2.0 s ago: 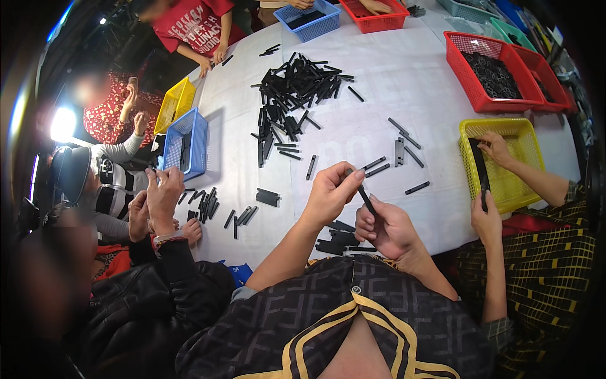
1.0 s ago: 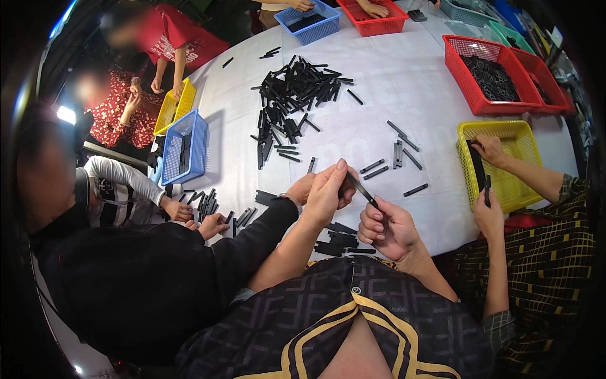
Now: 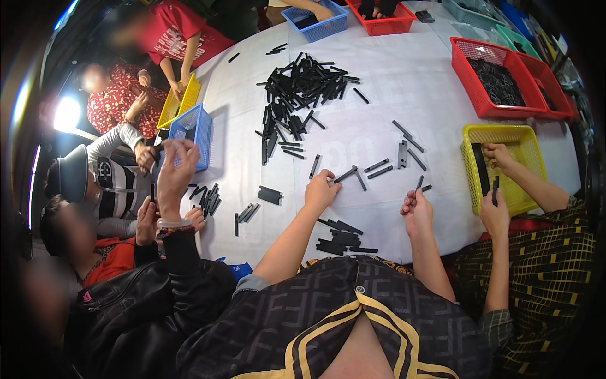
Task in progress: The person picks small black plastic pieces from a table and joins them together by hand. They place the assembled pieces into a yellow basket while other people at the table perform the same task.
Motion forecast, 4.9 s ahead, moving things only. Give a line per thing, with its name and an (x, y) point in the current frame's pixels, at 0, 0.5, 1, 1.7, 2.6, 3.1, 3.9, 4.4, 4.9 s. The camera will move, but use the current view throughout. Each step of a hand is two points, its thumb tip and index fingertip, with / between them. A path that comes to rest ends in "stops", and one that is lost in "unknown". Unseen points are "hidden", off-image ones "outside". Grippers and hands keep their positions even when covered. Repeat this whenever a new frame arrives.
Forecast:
black plastic stick: (314, 166) (318, 165) (386, 183) (368, 208) (372, 213) (377, 209) (381, 209) (395, 209) (400, 212)
left hand: (340, 186)/(332, 180) (320, 175)/(311, 176) (376, 198)/(369, 193) (373, 180)/(366, 189) (364, 175)/(362, 182) (358, 177)/(358, 185) (362, 183)/(362, 190) (377, 204)/(374, 205) (386, 218)/(386, 222)
right hand: (419, 189)/(410, 194) (387, 197)/(377, 197) (384, 182)/(376, 190) (371, 203)/(368, 215) (378, 199)/(369, 213) (381, 202)/(370, 213) (373, 210)/(375, 211) (388, 210)/(390, 207) (396, 216)/(395, 210)

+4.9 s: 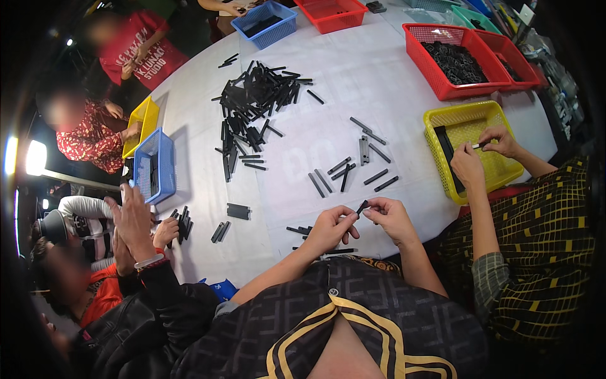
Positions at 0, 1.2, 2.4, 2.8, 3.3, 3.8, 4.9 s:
black plastic stick: (361, 208) (360, 215) (358, 212) (358, 214) (358, 215) (361, 217) (361, 221)
left hand: (355, 216)/(356, 220) (360, 222)/(360, 225) (357, 224)/(358, 228) (357, 223)/(358, 229) (358, 224)/(360, 231) (360, 225)/(362, 234) (362, 227)/(364, 231)

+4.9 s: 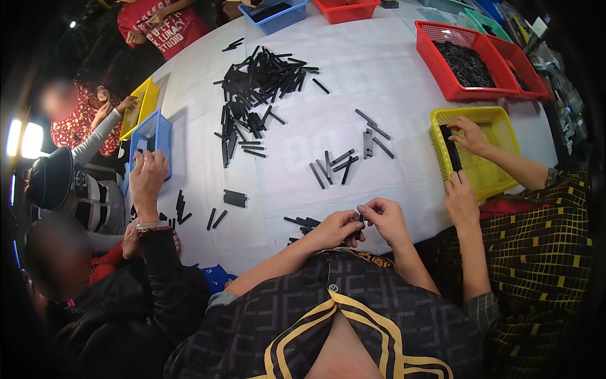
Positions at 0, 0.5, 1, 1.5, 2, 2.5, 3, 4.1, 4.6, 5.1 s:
right hand: (362, 207)/(362, 212) (364, 206)/(363, 215) (368, 210)/(365, 217) (372, 211)/(368, 217) (367, 203)/(365, 214) (371, 206)/(367, 215) (369, 210)/(366, 213) (369, 201)/(365, 215) (378, 198)/(370, 217) (378, 201)/(365, 216)

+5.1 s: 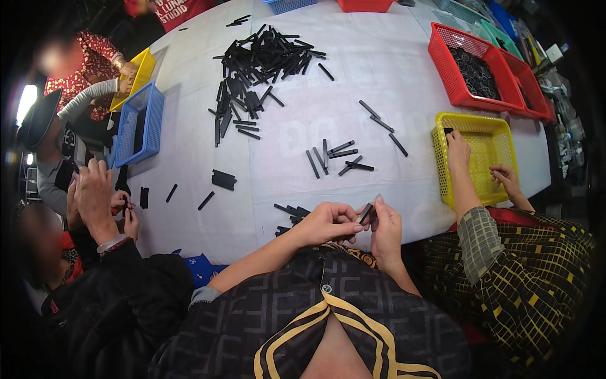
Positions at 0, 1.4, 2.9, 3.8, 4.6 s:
black plastic stick: (364, 214) (374, 209) (403, 203) (404, 195) hidden
black plastic stick: (249, 134) (249, 134) (249, 134) (264, 142) (332, 192)
left hand: (360, 227)/(358, 228) (363, 222)/(362, 228) (325, 177)/(315, 163) (265, 149)/(263, 144) (330, 174)/(327, 187)
right hand: (379, 199)/(364, 213) (396, 198)/(377, 205) (412, 183)/(410, 192) (374, 199)/(377, 192) (336, 203)/(334, 214)

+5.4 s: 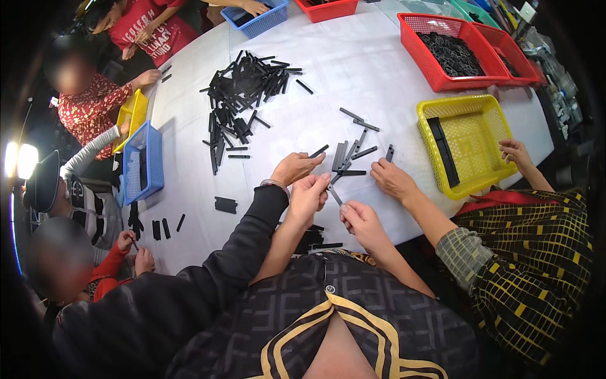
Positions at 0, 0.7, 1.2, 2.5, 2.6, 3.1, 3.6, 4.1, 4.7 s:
black plastic stick: (335, 196) (330, 193) (326, 201) (321, 212) (321, 212) (320, 209) (324, 205) (406, 168) (405, 177)
black plastic stick: (239, 156) (239, 156) (239, 156) (239, 156) (239, 156) (239, 156) (239, 156) (239, 156) (297, 185)
left hand: (329, 177)/(326, 188) (329, 183)/(324, 190) (322, 184)/(320, 196) (309, 182)/(307, 195) (310, 183)/(308, 197) (308, 181)/(309, 198) (315, 185)/(315, 202) (237, 163)/(230, 154) (289, 186)/(287, 181)
right hand: (342, 208)/(343, 221) (340, 199)/(339, 217) (338, 206)/(338, 225) (333, 209)/(330, 228) (332, 209)/(330, 228) (333, 207)/(329, 227) (336, 204)/(338, 221) (408, 171)/(404, 180) (329, 188)/(327, 190)

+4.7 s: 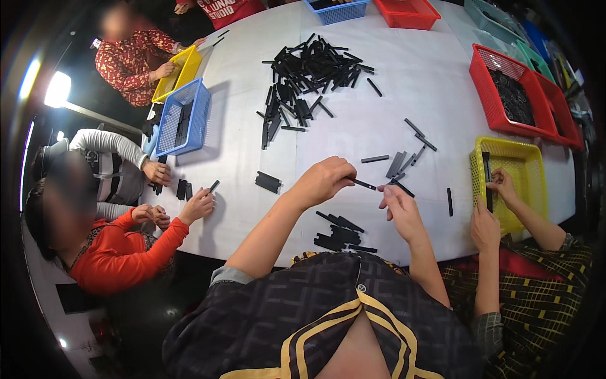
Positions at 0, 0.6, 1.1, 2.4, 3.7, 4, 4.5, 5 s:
black plastic stick: (363, 184) (366, 194) (362, 193) (344, 209) (372, 216) stops
left hand: (350, 181)/(349, 176) (365, 175)/(365, 193) (353, 166)/(361, 184) (425, 225)/(433, 192) (367, 186)/(359, 194) (365, 160)/(365, 161) (378, 142)/(379, 140) (376, 194)/(373, 201)
right hand: (387, 194)/(383, 195) (373, 203)/(366, 212) (372, 202)/(364, 212) (364, 218)/(354, 229) (380, 204)/(375, 225) (378, 206)/(375, 224) (378, 206)/(377, 227) (380, 199)/(379, 218)

